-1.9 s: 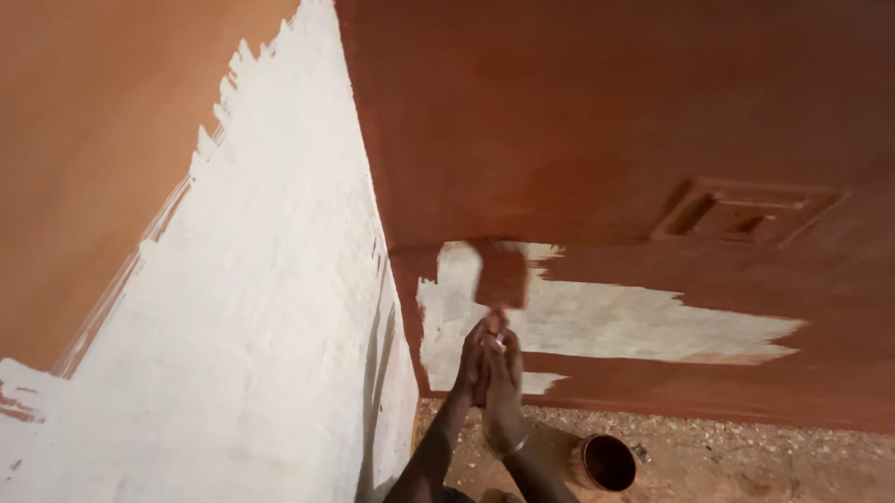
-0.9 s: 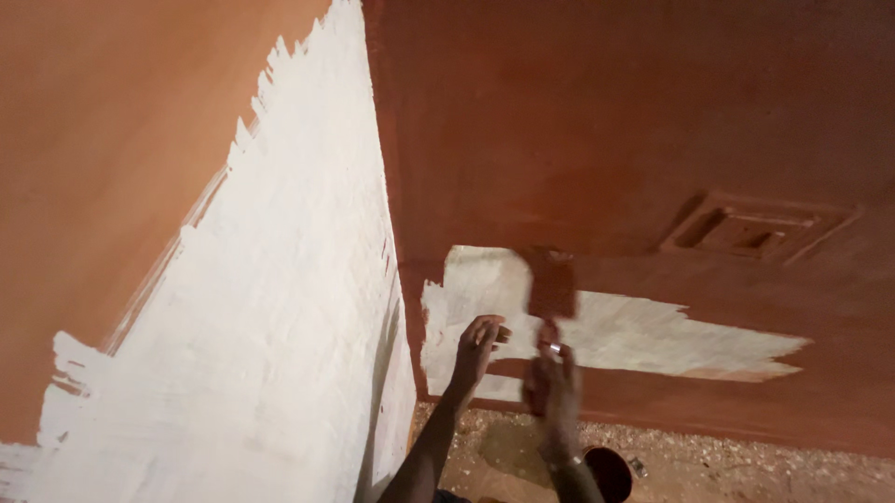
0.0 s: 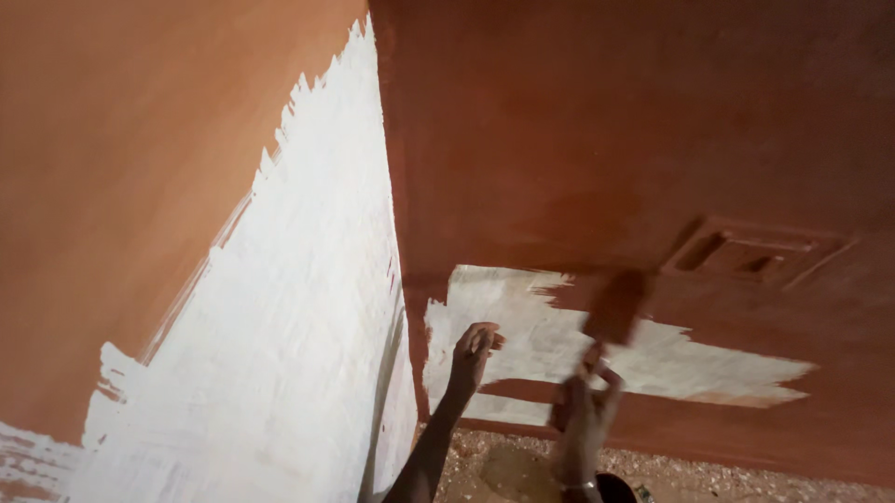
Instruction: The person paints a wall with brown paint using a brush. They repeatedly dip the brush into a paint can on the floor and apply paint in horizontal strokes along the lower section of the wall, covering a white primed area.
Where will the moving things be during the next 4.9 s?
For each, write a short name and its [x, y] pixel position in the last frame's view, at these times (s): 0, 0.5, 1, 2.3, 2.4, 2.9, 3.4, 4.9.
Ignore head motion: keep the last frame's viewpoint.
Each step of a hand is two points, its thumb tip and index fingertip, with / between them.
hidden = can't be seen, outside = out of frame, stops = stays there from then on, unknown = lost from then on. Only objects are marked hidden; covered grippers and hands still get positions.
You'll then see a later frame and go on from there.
paint brush coated in brown paint: [606, 335] [602, 322] [582, 324] [557, 315] [657, 316] [545, 312] [511, 298] [683, 336]
left hand: [490, 333]/[496, 331] [489, 337]/[495, 335] [511, 340]/[517, 337] [525, 354]/[527, 369] [525, 351]/[527, 358] [522, 347]/[526, 343] [519, 347]/[531, 339] [564, 447]/[555, 433]
right hand: [571, 370]/[580, 364] [590, 374]/[608, 350] [597, 366]/[597, 343] [587, 362]/[581, 346] [639, 361]/[643, 349] [549, 358]/[543, 332] [539, 342]/[538, 319] [709, 371]/[708, 358]

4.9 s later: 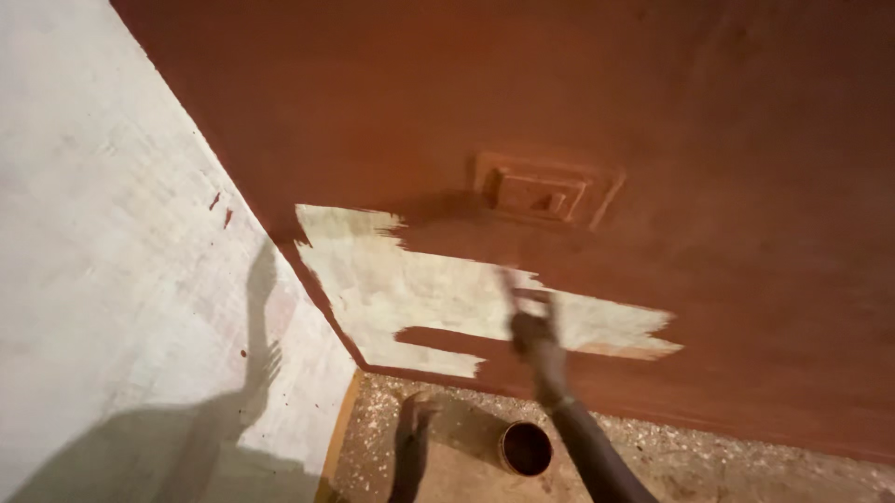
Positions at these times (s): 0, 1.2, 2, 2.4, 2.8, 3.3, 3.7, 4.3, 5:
paint brush coated in brown paint: [509, 286] [587, 475] [553, 438] [568, 446] [589, 454] [581, 456] [595, 455] [583, 483] [524, 434]
left hand: [425, 403]/[425, 391] outside/[515, 493] [525, 475]/[526, 448] [526, 484]/[528, 459] [525, 487]/[530, 456] [521, 490]/[523, 463] [516, 494]/[520, 471] outside [388, 470]/[416, 458]
right hand: [529, 320]/[532, 307] [603, 492]/[611, 499] [556, 445]/[561, 443] [585, 458]/[588, 454] [609, 469]/[609, 464] [603, 467]/[598, 479] [615, 478]/[613, 482] outside [543, 466]/[533, 470]

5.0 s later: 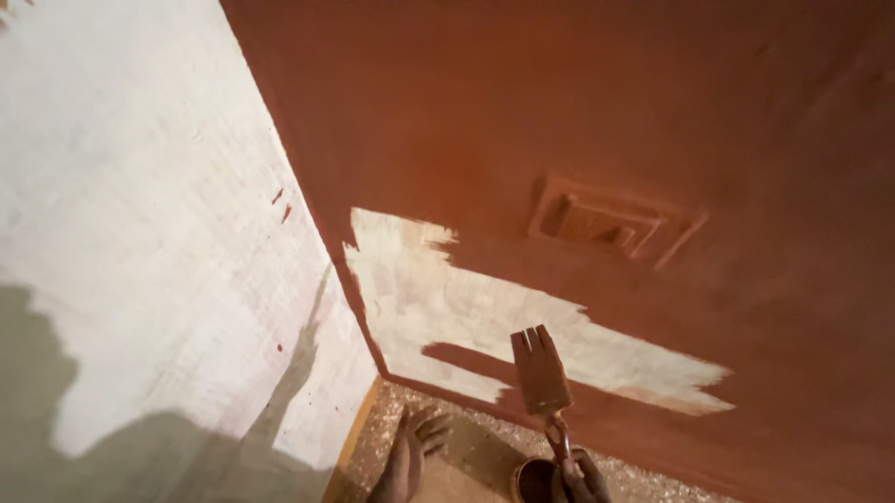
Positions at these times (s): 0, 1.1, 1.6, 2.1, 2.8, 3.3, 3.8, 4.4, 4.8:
paint brush coated in brown paint: [550, 398] [493, 338] [460, 328] [483, 333] [497, 334] [475, 336] [404, 301] [381, 292] [481, 339]
left hand: [406, 410]/[434, 407] [383, 310]/[390, 324] [408, 301]/[415, 301] [417, 310]/[425, 308] [418, 313]/[425, 310] [411, 314]/[418, 311] stops
right hand: [567, 432]/[556, 436] [487, 398]/[486, 392] [450, 386]/[451, 384] [457, 377]/[462, 373] [465, 376]/[469, 375] [458, 373]/[460, 371] [408, 364]/[410, 360] [383, 342]/[383, 345] [468, 384]/[470, 382]

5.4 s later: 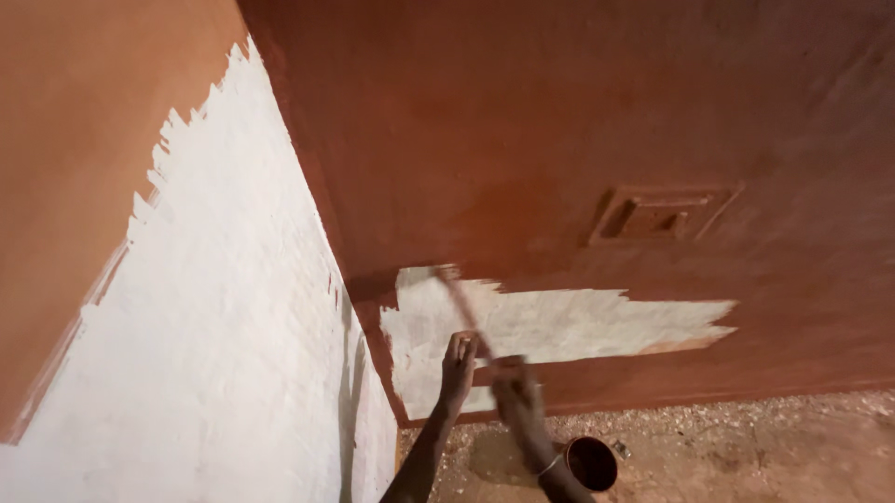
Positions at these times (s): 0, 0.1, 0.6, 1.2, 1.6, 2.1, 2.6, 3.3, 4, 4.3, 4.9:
paint brush coated in brown paint: [471, 324] [529, 329] [435, 333] [542, 327] [645, 324] [542, 332] [542, 333] [534, 325] [509, 314] [533, 321] [501, 323]
left hand: [474, 340]/[477, 339] [472, 340]/[475, 338] [471, 335]/[472, 331] [479, 337]/[481, 334] [501, 334]/[503, 334] [508, 346]/[509, 345] [506, 350]/[510, 351] [488, 349]/[494, 353] [482, 350]/[487, 356] [483, 346]/[490, 352] [516, 348]/[523, 347]
right hand: [496, 382]/[494, 367] [539, 367]/[531, 380] [471, 384]/[469, 365] [566, 373]/[563, 370] [646, 371]/[643, 368] [573, 377]/[571, 376] [567, 375]/[560, 373] [551, 366]/[547, 365] [539, 352]/[511, 363] [554, 351]/[540, 348] [553, 379]/[543, 371]

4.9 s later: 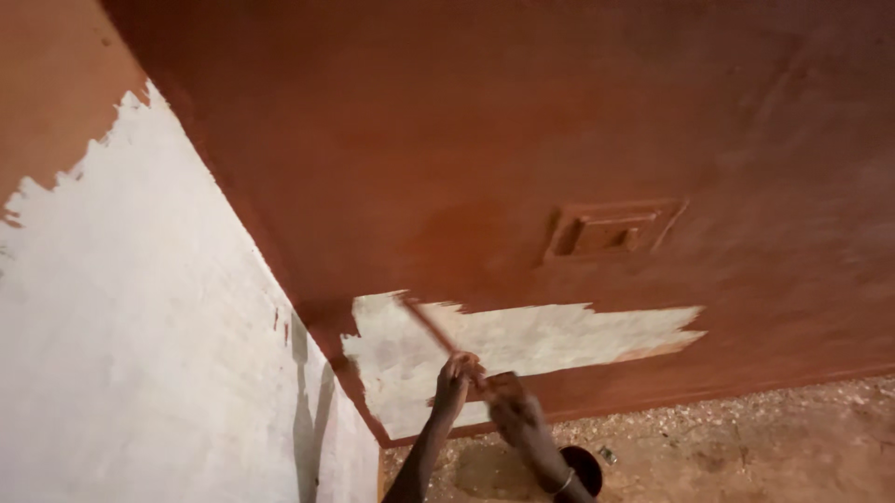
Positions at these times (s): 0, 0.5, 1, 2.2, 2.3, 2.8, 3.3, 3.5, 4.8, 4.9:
paint brush coated in brown paint: [445, 342] [549, 329] [646, 343] [559, 325] [606, 322] [386, 362] [572, 314] [447, 341] [447, 344] [455, 346]
left hand: [470, 361]/[477, 359] [495, 355]/[501, 361] [497, 360]/[502, 369] [486, 362]/[492, 368] [478, 361]/[485, 367] [443, 373]/[466, 376] [468, 367]/[475, 372] [478, 361]/[482, 366] [468, 376]/[475, 372] [468, 372]/[474, 372]
right hand: [500, 396]/[490, 388] [563, 390]/[576, 362] [630, 382]/[633, 379] [574, 370]/[571, 357] [606, 372]/[607, 366] [422, 394]/[426, 396] [569, 372]/[576, 357] [486, 388]/[480, 382] [474, 398]/[471, 386] [488, 402]/[493, 375]

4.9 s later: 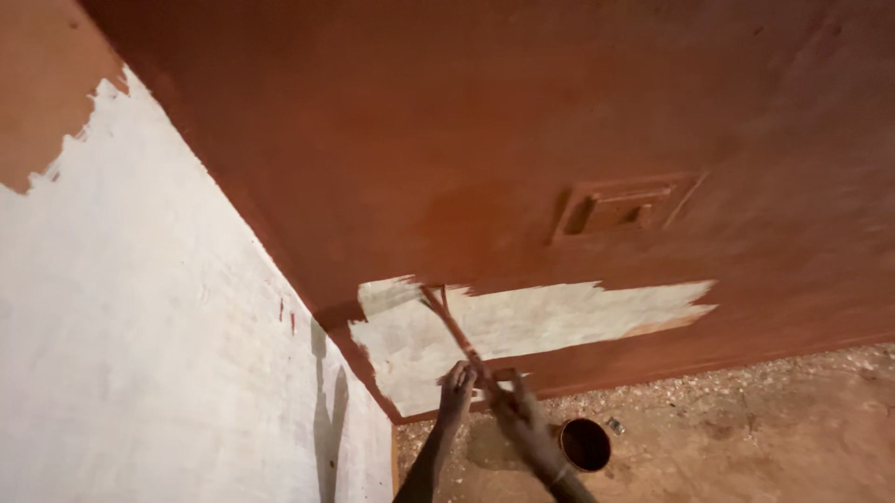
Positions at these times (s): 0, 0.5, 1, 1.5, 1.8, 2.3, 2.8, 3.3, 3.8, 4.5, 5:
paint brush coated in brown paint: [461, 340] [534, 329] [663, 327] [575, 313] [604, 292] [644, 301] [565, 303] [556, 303] [709, 296] [750, 316] [623, 307]
left hand: [474, 364]/[480, 364] [497, 360]/[504, 365] [507, 353]/[510, 358] [510, 343]/[514, 372] [501, 342]/[506, 373] [491, 353]/[500, 373] [526, 346]/[533, 357] [549, 342]/[556, 348] [547, 353]/[554, 358] [546, 362]/[552, 369] [565, 372]/[569, 371]
right hand: [496, 396]/[500, 369] [552, 376]/[543, 364] [652, 369]/[659, 370] [585, 359]/[584, 346] [598, 350]/[605, 335] [641, 349]/[642, 343] [598, 365]/[596, 343] [596, 359]/[594, 333] [697, 338]/[699, 337] [733, 344]/[738, 348] [658, 329]/[640, 331]

